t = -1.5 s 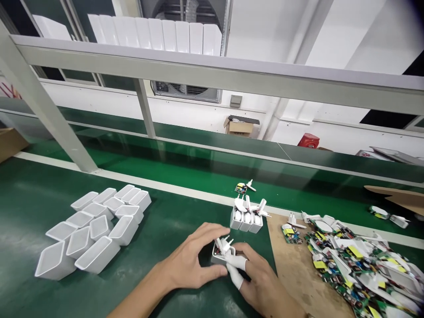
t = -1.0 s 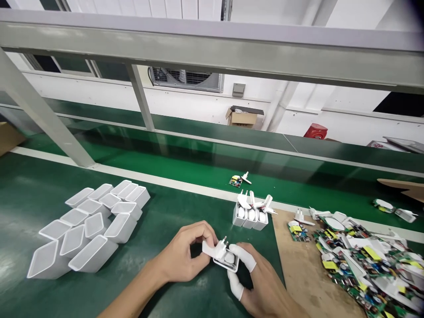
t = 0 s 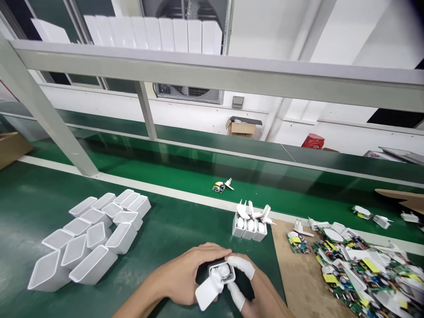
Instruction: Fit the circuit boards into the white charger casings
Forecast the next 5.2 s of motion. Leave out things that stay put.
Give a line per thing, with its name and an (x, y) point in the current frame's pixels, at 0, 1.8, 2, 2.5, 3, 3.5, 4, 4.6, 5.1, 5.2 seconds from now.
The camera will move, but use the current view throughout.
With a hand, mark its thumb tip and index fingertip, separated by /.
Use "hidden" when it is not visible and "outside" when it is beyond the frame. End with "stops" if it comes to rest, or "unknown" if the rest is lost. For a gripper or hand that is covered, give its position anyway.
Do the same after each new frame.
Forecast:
white charger casing: (221, 272) hidden hidden (218, 272) (214, 266) (215, 257) (216, 262) stops
circuit board with white plug cap: (217, 277) (228, 254) (247, 273) (237, 283) (232, 267) (233, 263) (230, 265) (233, 264) stops
right hand: (236, 281)/(228, 259) (234, 283)/(229, 259) (244, 276)/(237, 254) (234, 290)/(230, 265) (241, 289)/(236, 254) (248, 282)/(244, 254) (247, 283)/(243, 254) stops

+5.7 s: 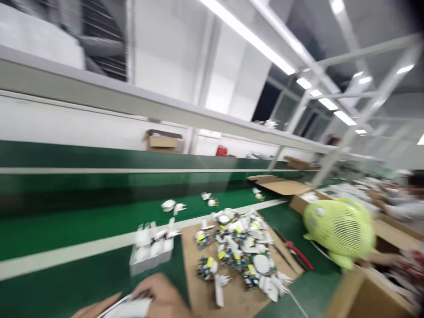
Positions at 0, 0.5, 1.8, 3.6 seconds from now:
white charger casing: (114, 310) outside outside hidden
circuit board with white plug cap: (136, 307) outside hidden hidden
right hand: outside/(117, 311) outside (125, 317)/(116, 317) unknown

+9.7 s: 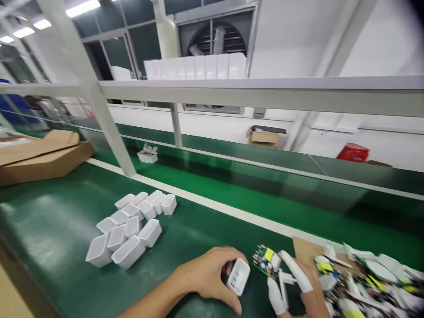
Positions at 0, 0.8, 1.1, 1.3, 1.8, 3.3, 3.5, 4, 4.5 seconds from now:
white charger casing: (238, 276) (242, 264) (243, 266) (243, 264) (242, 265) (253, 263) stops
circuit board with white plug cap: hidden (256, 271) (256, 271) (257, 269) (257, 269) (247, 254) (250, 257) (249, 256) (247, 261)
left hand: outside/(249, 269) (244, 272)/(258, 248) (245, 273)/(260, 249) (246, 275)/(259, 249) (250, 280)/(258, 251) (242, 250)/(247, 227) (243, 257)/(244, 224) (242, 254)/(249, 237) (238, 248)/(246, 253)

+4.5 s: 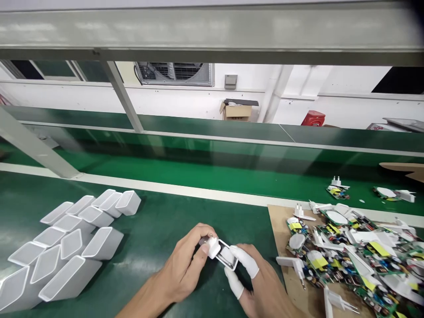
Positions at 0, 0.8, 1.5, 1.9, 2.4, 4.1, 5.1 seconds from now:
white charger casing: (226, 255) (227, 256) (228, 262) (227, 256) (234, 252) (249, 217) (249, 217)
circuit board with white plug cap: (221, 251) (221, 248) (220, 255) (220, 249) hidden (250, 206) (250, 206)
white charger casing: (129, 202) (129, 202) (129, 202) (129, 202) (129, 202) (176, 209) (203, 242)
circuit board with white plug cap: (338, 190) (338, 190) (338, 190) (338, 190) (338, 190) (338, 190) (234, 175)
circuit board with round white pad: (386, 193) (386, 193) (386, 193) (386, 193) (386, 193) (386, 193) (276, 181)
left hand: (207, 243)/(218, 244) (213, 249)/(221, 243) (214, 236)/(213, 223) (210, 224)/(211, 221) (238, 282)/(228, 241) (170, 217)/(172, 220) (210, 260)/(210, 250)
right hand: (239, 268)/(229, 249) (241, 269)/(227, 252) (239, 269)/(228, 249) (237, 268)/(225, 257) (243, 251)/(230, 257) (240, 280)/(225, 272) (235, 178)/(234, 170)

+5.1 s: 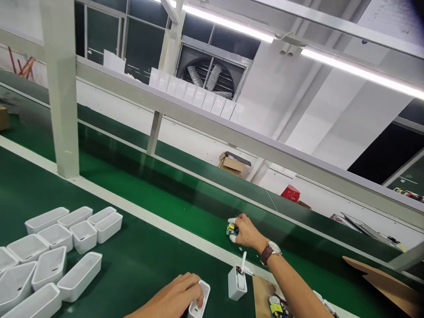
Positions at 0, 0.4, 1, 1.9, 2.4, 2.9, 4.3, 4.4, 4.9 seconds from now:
white charger casing: (198, 299) (199, 300) (207, 302) (191, 289) (204, 285) (204, 285) outside stops
circuit board with white plug cap: (233, 230) hidden hidden outside outside outside outside outside outside
circuit board with round white pad: (269, 249) (258, 244) (274, 271) outside stops
left hand: outside/(199, 314) outside/(200, 314) (206, 317)/(204, 311) (188, 304)/(197, 261) outside/(202, 262) outside/(220, 314) outside/(223, 290) outside/(224, 291) outside/(224, 294)
right hand: (231, 232)/(231, 223) (254, 245)/(256, 237) outside outside outside/(219, 311) outside outside stops

